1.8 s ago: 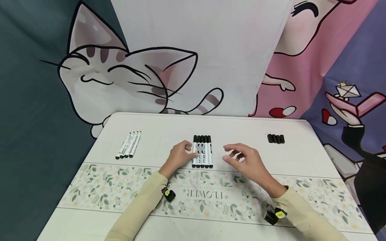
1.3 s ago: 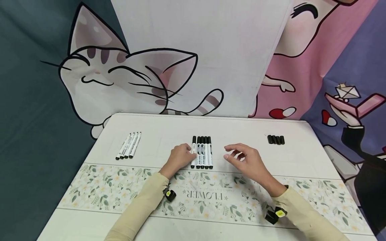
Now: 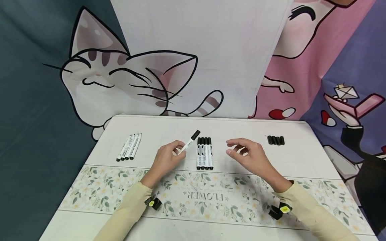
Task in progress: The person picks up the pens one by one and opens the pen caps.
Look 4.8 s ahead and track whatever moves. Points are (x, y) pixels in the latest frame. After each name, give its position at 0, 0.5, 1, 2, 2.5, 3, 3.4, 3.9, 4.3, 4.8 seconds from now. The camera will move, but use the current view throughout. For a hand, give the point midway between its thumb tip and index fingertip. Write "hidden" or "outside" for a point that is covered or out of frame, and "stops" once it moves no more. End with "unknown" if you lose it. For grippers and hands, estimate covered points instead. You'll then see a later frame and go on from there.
white marker pen: (185, 148) (191, 157) (194, 162) (196, 162) (196, 163) (196, 163) (192, 160) (174, 151) (152, 141) (130, 135)
black pen cap: (195, 135) (205, 146) (211, 153) (211, 154) (212, 155) (213, 154) (215, 150) (224, 146) (232, 143) (242, 138)
left hand: (185, 149) (192, 158) (196, 162) (203, 164) (202, 165) (202, 164) (196, 161) (177, 153) (153, 143) (129, 137)
right hand: (227, 148) (221, 147) (211, 153) (209, 156) (209, 158) (210, 156) (214, 153) (224, 148) (230, 144) (242, 141)

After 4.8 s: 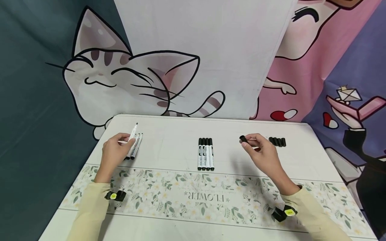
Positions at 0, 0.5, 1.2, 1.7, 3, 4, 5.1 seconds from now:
white marker pen: (131, 135) (122, 138) (121, 144) (121, 146) hidden (121, 148) (121, 148)
black pen cap: (244, 139) (253, 138) (266, 137) (273, 136) (289, 134) (287, 140) hidden
left hand: (130, 137) (119, 140) (119, 143) (119, 145) (137, 140) (170, 153) (194, 147)
right hand: (244, 142) (254, 141) (267, 140) (275, 139) (291, 135) (293, 141) (281, 129)

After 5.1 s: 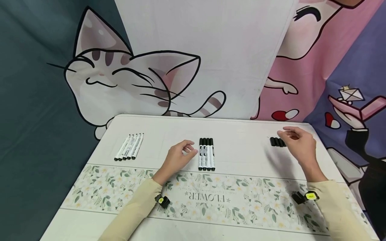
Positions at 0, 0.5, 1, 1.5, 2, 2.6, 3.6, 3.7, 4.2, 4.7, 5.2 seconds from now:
white marker pen: (200, 157) (200, 157) (200, 157) (200, 158) (199, 157) (196, 151) (195, 157) (196, 159) (201, 168) stops
black pen cap: (201, 141) (201, 141) (201, 141) (200, 141) (200, 141) (203, 139) (210, 146) (212, 149) (217, 159) (220, 157) (218, 159)
left hand: (195, 147) (201, 150) (202, 152) (201, 154) (199, 154) (194, 154) (197, 158) (198, 160) (204, 168) (209, 168) (209, 168)
right hand: (282, 130) (255, 137) (237, 144) (231, 147) (230, 148) (229, 146) (229, 148) (227, 150) (217, 158) (218, 158) (216, 162)

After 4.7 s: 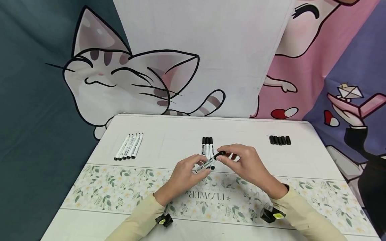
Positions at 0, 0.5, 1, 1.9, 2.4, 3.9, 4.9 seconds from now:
white marker pen: (204, 166) (202, 165) (202, 167) (204, 166) (204, 167) (185, 152) (145, 137)
black pen cap: (220, 155) (217, 158) (218, 159) (219, 160) (219, 161) (235, 145) (246, 144)
left hand: (209, 167) (208, 167) (208, 168) (210, 168) (209, 169) (185, 155) (142, 141)
right hand: (217, 156) (215, 160) (216, 162) (217, 162) (216, 164) (235, 147) (247, 145)

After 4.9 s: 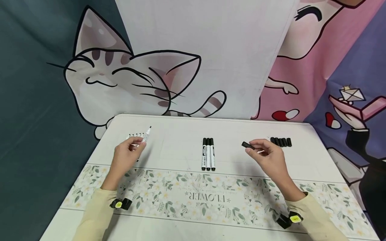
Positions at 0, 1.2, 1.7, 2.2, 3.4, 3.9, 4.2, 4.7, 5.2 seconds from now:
white marker pen: (145, 138) (119, 142) (118, 144) (118, 146) stops
black pen cap: (247, 145) (260, 144) (270, 143) (277, 141) (296, 134) (297, 138) (295, 139) (292, 142) (293, 143)
left hand: (142, 142) (116, 141) (115, 143) (115, 144) (148, 147) (162, 156) (168, 160) (177, 163) (183, 157)
right hand: (249, 147) (262, 147) (271, 146) (278, 144) (300, 136) (300, 139) stops

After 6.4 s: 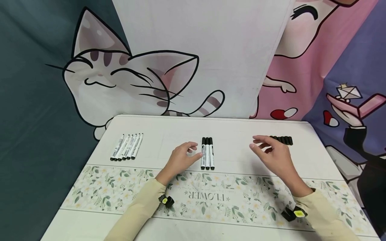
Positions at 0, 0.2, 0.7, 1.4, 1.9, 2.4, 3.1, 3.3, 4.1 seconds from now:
white marker pen: (203, 157) (203, 157) (203, 157) (202, 156) (199, 156) (197, 153) (193, 156) (194, 161) (198, 170)
black pen cap: (204, 141) (204, 141) (204, 141) (203, 141) (204, 141) (205, 140) (209, 145) (211, 151) (216, 164)
left hand: (200, 150) (203, 151) (207, 151) (203, 153) (198, 154) (195, 154) (196, 157) (197, 161) (202, 171)
right hand: (253, 142) (245, 146) (232, 155) (224, 160) (224, 158) (226, 154) (227, 149) (223, 152) (213, 166)

